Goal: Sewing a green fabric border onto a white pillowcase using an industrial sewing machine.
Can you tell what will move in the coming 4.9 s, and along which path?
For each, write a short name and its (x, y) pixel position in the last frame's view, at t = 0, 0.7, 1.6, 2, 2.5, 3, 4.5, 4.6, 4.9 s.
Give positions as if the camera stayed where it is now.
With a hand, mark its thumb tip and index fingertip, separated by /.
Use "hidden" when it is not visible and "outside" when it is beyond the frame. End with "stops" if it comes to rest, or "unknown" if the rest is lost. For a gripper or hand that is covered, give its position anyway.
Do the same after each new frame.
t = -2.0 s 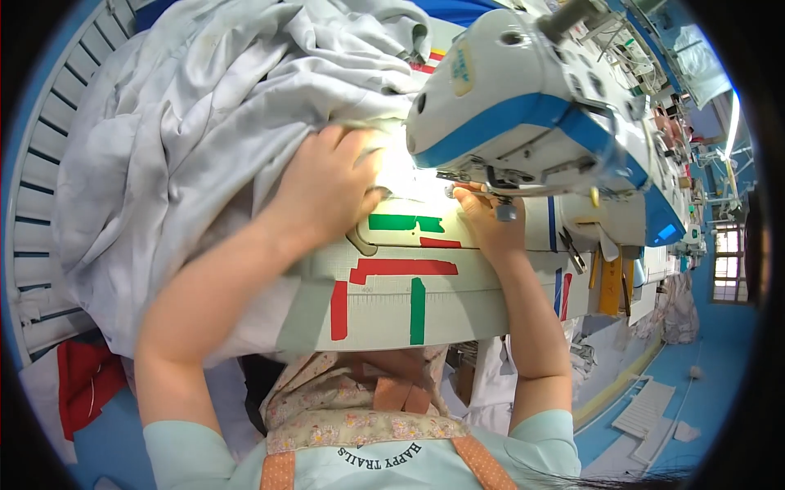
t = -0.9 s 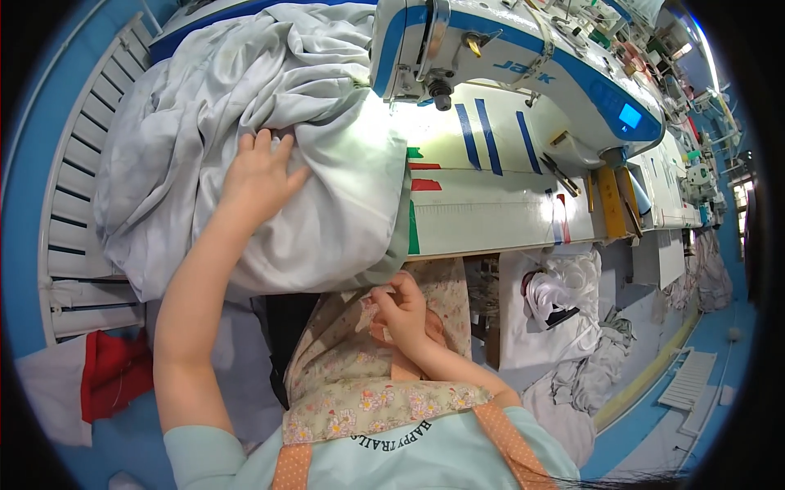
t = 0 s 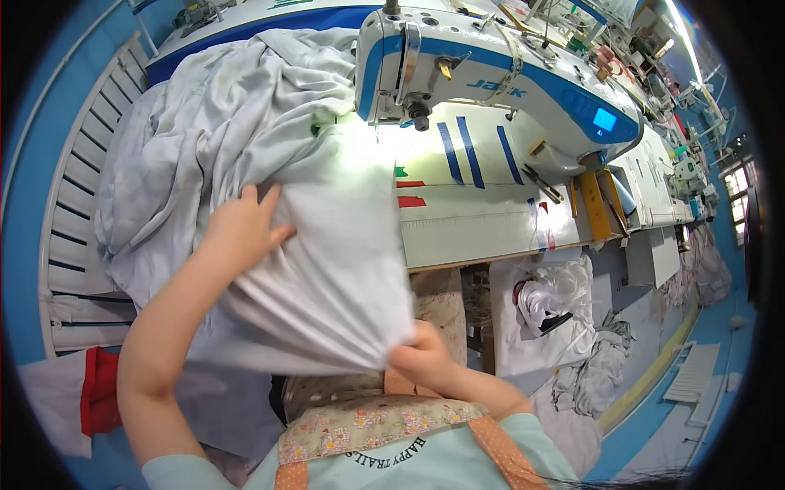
large white and green fabric cover: (270, 202) (278, 198) (260, 229) (270, 225) (265, 224) (258, 194) (266, 168) (262, 161) (269, 154)
left hand: (290, 228)/(273, 189) (279, 222)/(262, 186) (380, 392)/(382, 388) (404, 425)/(406, 420) (246, 326)/(244, 309) (284, 251)/(273, 211) (380, 196)/(376, 159) (371, 191)/(373, 159) (358, 179)/(365, 158)
right hand: (377, 349)/(369, 351) (389, 364)/(390, 375) (408, 375)/(397, 340) (404, 372)/(386, 360) (398, 355)/(389, 349) (402, 347)/(389, 339) (368, 361)/(365, 354) (345, 377)/(345, 366) (304, 383)/(305, 367)

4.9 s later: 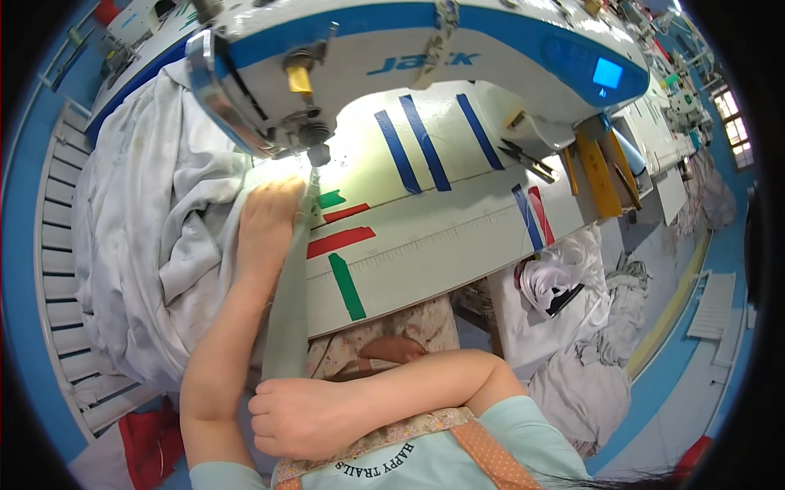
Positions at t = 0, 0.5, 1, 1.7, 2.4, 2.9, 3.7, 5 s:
large white and green fabric cover: (178, 233) (192, 245) (170, 240) (186, 228) (177, 211) (177, 206) (185, 205) (195, 244)
left hand: (296, 208)/(297, 181) (308, 220)/(300, 183) (295, 208)/(286, 182) (308, 232)/(273, 190) (262, 214)/(282, 197) (268, 198)/(279, 191) (272, 196)/(289, 188) (322, 298)/(298, 247)
right hand: (287, 452)/(284, 438) (316, 447)/(308, 436) (260, 447)/(255, 433) (349, 168)/(355, 158) (347, 149)/(359, 143) (355, 156)/(367, 150) (366, 198)/(362, 182) (402, 342)/(393, 342)

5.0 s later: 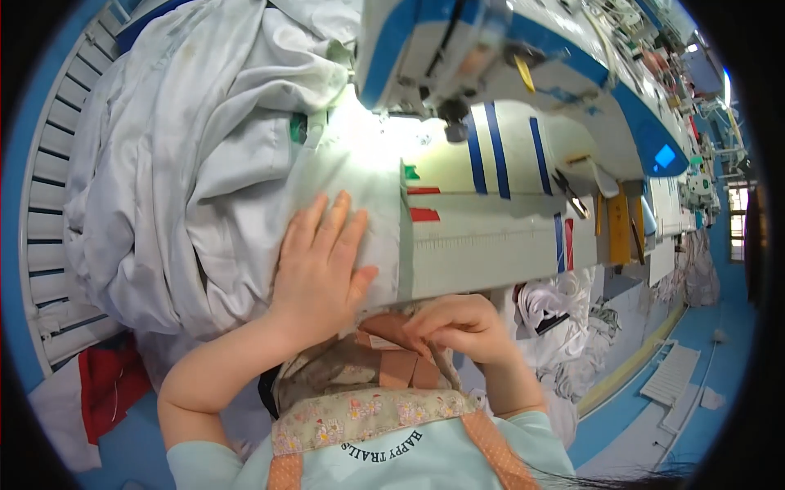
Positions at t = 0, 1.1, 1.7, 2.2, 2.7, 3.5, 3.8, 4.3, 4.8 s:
large white and green fabric cover: (227, 178) (227, 180) (233, 171) (248, 170) (238, 197) (238, 183) (238, 183) (224, 153) (228, 141)
small white fabric label: hidden hidden hidden hidden hidden (550, 324) (442, 342) (393, 134) (373, 142)
left hand: (362, 267)/(355, 210) (310, 246)/(305, 198) (372, 251)/(386, 198) (367, 252)/(383, 196) (351, 260)/(382, 197) (382, 286)/(410, 236) (435, 361)/(448, 326) (349, 147)/(327, 153) (335, 145)/(318, 149)
right hand: (432, 328)/(424, 326) (402, 345)/(397, 342) (390, 336)/(380, 332) (384, 334)/(374, 330) (413, 333)/(410, 328) (544, 330)/(542, 325) (461, 341)/(462, 332) (435, 145)/(448, 143) (408, 178)/(419, 166)

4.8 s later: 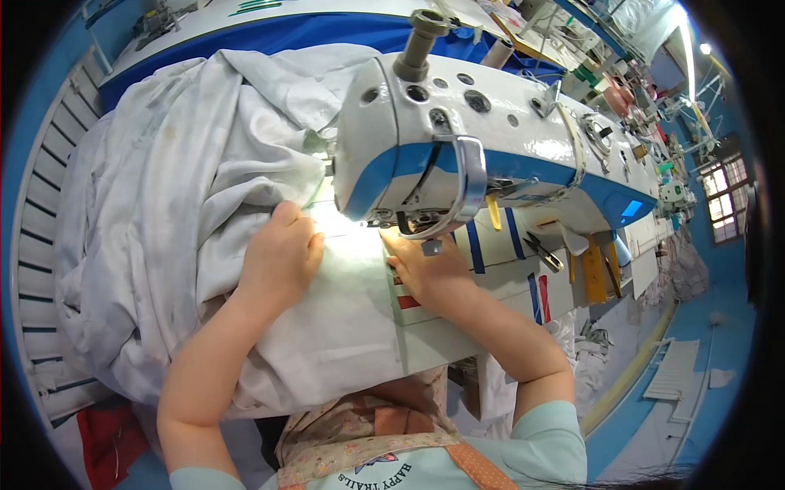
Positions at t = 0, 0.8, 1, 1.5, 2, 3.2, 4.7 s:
large white and green fabric cover: (215, 233) (218, 232) (217, 232) (216, 233) (214, 232) (224, 306) (228, 308)
left hand: (317, 238)/(303, 242) (343, 270)/(351, 241) (342, 270)/(354, 240) (337, 265)/(350, 236) (339, 270)/(352, 242) (328, 456)/(324, 450) (293, 412)/(290, 395)
right hand: (388, 260)/(397, 246) (376, 276)/(394, 251) (374, 275)/(399, 252) (403, 234)/(403, 220) (409, 234)/(420, 237) (364, 409)/(351, 404) (392, 435)/(391, 438)

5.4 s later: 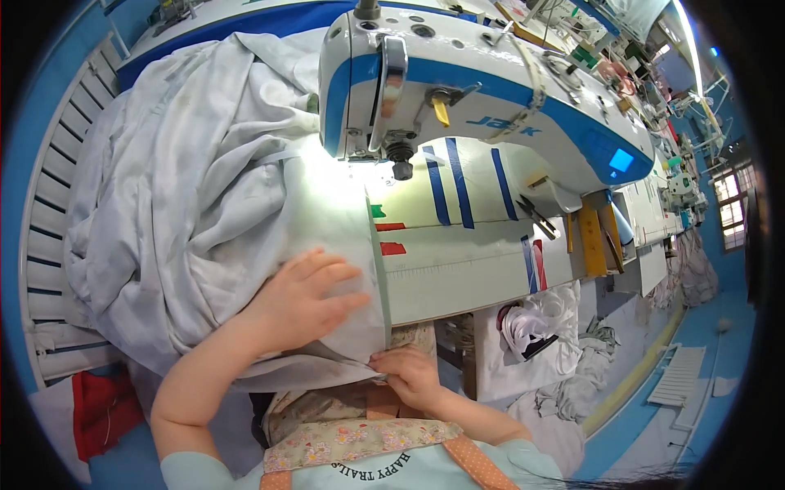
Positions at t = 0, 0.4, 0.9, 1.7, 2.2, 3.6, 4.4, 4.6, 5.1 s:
large white and green fabric cover: (233, 214) (230, 199) (237, 187) (195, 208) (109, 239) (211, 154) (160, 224) (143, 304) (214, 290)
left hand: (336, 313)/(360, 299) (323, 217)/(334, 191) (324, 139)/(329, 126) (222, 299)/(223, 247) (181, 396)/(178, 376) (190, 165)/(145, 123) (31, 229)/(35, 224) unknown
right hand: (386, 374)/(377, 367) (383, 359)/(375, 353) (371, 301)/(363, 292) (348, 238)/(344, 221) (153, 288)/(156, 292) (451, 229)/(368, 145) (520, 319)/(501, 296) (441, 300)/(421, 287) (360, 351)/(360, 330)

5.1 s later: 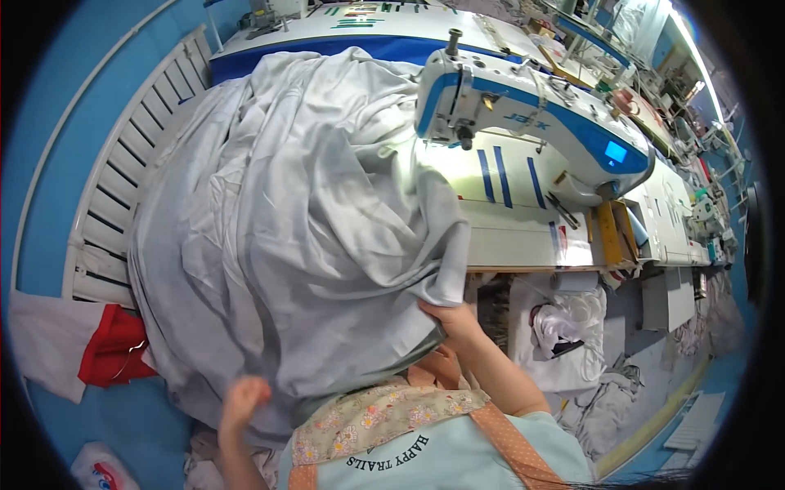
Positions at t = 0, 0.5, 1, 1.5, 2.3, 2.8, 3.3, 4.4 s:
large white and green fabric cover: (300, 233) (316, 202) (301, 220) (302, 215) (322, 225) (325, 219) (317, 184) (338, 155)
left hand: (254, 388)/(261, 391) (254, 200)/(242, 174) (352, 338)/(344, 320) (324, 322)/(320, 309) (403, 384)/(396, 380) (393, 375)/(405, 358) (346, 241)/(351, 218) (399, 157)/(402, 144)
right hand: (415, 301)/(415, 290) (392, 310)/(394, 295) (384, 329)/(380, 329) (402, 350)/(401, 329) (433, 370)/(421, 341) (438, 356)/(435, 351) (424, 342)/(414, 335) (431, 272)/(424, 261)

